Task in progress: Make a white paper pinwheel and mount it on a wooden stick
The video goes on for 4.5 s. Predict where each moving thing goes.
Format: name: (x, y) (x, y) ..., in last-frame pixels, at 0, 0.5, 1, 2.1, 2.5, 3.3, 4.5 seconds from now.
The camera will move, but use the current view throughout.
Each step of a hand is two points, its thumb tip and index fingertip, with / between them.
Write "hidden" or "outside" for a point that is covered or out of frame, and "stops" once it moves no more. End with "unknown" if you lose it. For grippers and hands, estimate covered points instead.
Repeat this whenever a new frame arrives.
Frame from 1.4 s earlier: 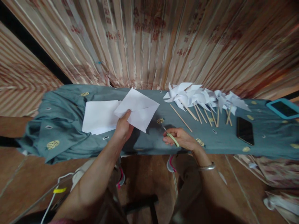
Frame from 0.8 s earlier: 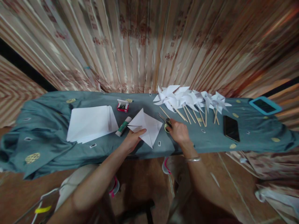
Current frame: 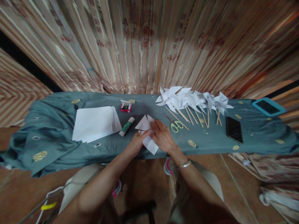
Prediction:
green and white glue stick: (127, 127) (126, 125) (125, 121) (135, 128) (136, 130) (142, 127) (156, 125)
white glue stick cap: (132, 120) (131, 120) (129, 115) (142, 123) (158, 113) (163, 116) (163, 116)
left hand: (151, 129)/(151, 131) (126, 126)/(128, 120) (125, 125)/(126, 115) (134, 132)/(135, 126) (136, 134)/(136, 130) (146, 133)/(145, 126) (152, 145)/(153, 135)
right hand: (150, 133)/(150, 123) (147, 133)/(150, 123) (151, 127)/(153, 118) (140, 124)/(140, 120) (155, 114)/(155, 111) (149, 126)/(144, 125) (155, 124)/(157, 124)

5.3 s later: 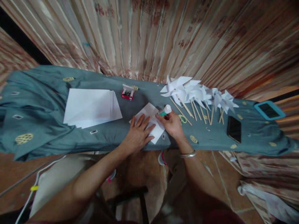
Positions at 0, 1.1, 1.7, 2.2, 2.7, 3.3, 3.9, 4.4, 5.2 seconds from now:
green and white glue stick: (164, 112) (155, 115) (156, 115) (157, 116) (158, 116) (158, 116) (156, 117) stops
right hand: (155, 116)/(158, 118) (151, 121)/(153, 118) stops

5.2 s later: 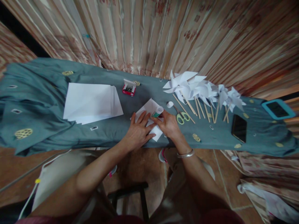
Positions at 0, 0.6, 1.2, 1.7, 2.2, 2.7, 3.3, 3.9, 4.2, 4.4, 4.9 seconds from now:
green and white glue stick: (157, 113) (161, 112) (175, 107) (147, 112) (127, 99) (130, 95) (138, 108) (139, 110) (139, 112) (139, 112) (130, 101)
white glue stick cap: (170, 105) (170, 105) (170, 105) (170, 105) (170, 105) (170, 103) (156, 104) (151, 107) (149, 109) (148, 109) (136, 98)
left hand: (154, 134)/(156, 124) (154, 135)/(156, 123) (154, 134)/(156, 123) (147, 117)/(146, 103) (132, 99)/(131, 95) (134, 100)/(133, 93) (141, 111)/(143, 103) (139, 113)/(143, 106) (139, 114)/(143, 107) (139, 115)/(143, 108) (132, 105)/(133, 99)
right hand: (152, 118)/(154, 115) (154, 116)/(156, 115) (171, 104)/(172, 106) (151, 106)/(149, 109) (142, 109)/(136, 113) (169, 105)/(170, 102) (156, 108)/(156, 103) (152, 111)/(153, 104) (150, 113)/(151, 106) (149, 113)/(150, 107) (156, 109)/(156, 106)

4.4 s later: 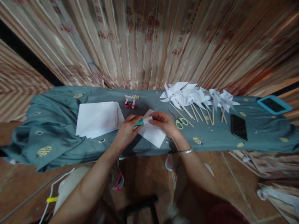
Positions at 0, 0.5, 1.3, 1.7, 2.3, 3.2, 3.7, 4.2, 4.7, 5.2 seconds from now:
white slit paper square: (154, 130) (154, 130) (154, 130) (154, 123) (155, 121) (157, 115) stops
green and white glue stick: (141, 122) (132, 114) (130, 118) stops
white glue stick cap: (149, 119) (137, 110) (137, 114) stops
left hand: (141, 125)/(144, 118) (134, 117)/(134, 111) (151, 143)/(154, 135) (153, 141)/(153, 138) (151, 136)/(152, 134) (153, 134)/(155, 132) stops
right hand: (149, 122)/(150, 117) (155, 118)/(155, 115) (158, 150)/(157, 134) (159, 149)/(158, 135) (157, 134)/(156, 135) (159, 135)/(154, 132) (158, 135)/(155, 132) (158, 135)/(154, 132) (157, 135)/(154, 131) (159, 132)/(154, 128)

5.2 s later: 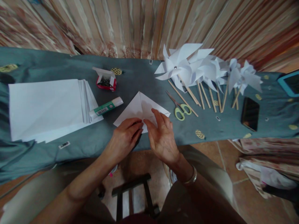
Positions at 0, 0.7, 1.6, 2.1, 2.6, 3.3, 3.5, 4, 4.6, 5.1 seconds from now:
white slit paper square: (142, 114) (142, 116) (143, 119) (139, 122) (140, 122) (138, 121) stops
left hand: (141, 129)/(145, 126) (141, 129)/(145, 126) (135, 132)/(141, 124) (141, 145)/(143, 135) (143, 145)/(145, 141) (139, 147)/(142, 142) (139, 148)/(144, 142) (139, 148)/(145, 140) (139, 148)/(145, 143) (139, 148)/(146, 142)
right hand: (150, 129)/(143, 121) (163, 115)/(159, 103) (164, 115)/(160, 108) (166, 122)/(163, 117) (163, 126)/(156, 120) (151, 132)/(149, 131) (148, 130)/(144, 129) (145, 128)/(142, 129) (145, 128)/(142, 126) (145, 129)/(142, 125)

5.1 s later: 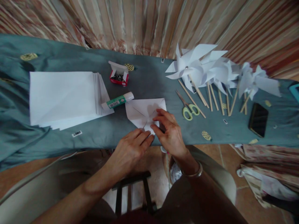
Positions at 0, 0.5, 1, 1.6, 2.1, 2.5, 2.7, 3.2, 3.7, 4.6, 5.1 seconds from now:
white slit paper square: (147, 115) (147, 115) (146, 115) (146, 116) (147, 116) (147, 118) (147, 118) (160, 122) (161, 125) (155, 118) (155, 116)
left hand: (147, 142)/(154, 138) (149, 142)/(153, 138) (149, 142)/(152, 139) (148, 142)/(153, 138) (145, 143)/(154, 136) (144, 145)/(153, 138) (142, 145)/(152, 139) (141, 138)/(148, 133) (158, 148)/(159, 141) (145, 138)/(151, 132) (148, 138)/(153, 134)
right hand: (154, 125)/(151, 121) (154, 125)/(150, 124) (153, 126)/(146, 125) (160, 114)/(154, 114) (166, 108)/(165, 94) (162, 101)/(163, 93) (160, 105)/(161, 100) (178, 122)/(177, 116) (189, 127)/(187, 122) (170, 134)/(159, 128) (171, 132)/(160, 126)

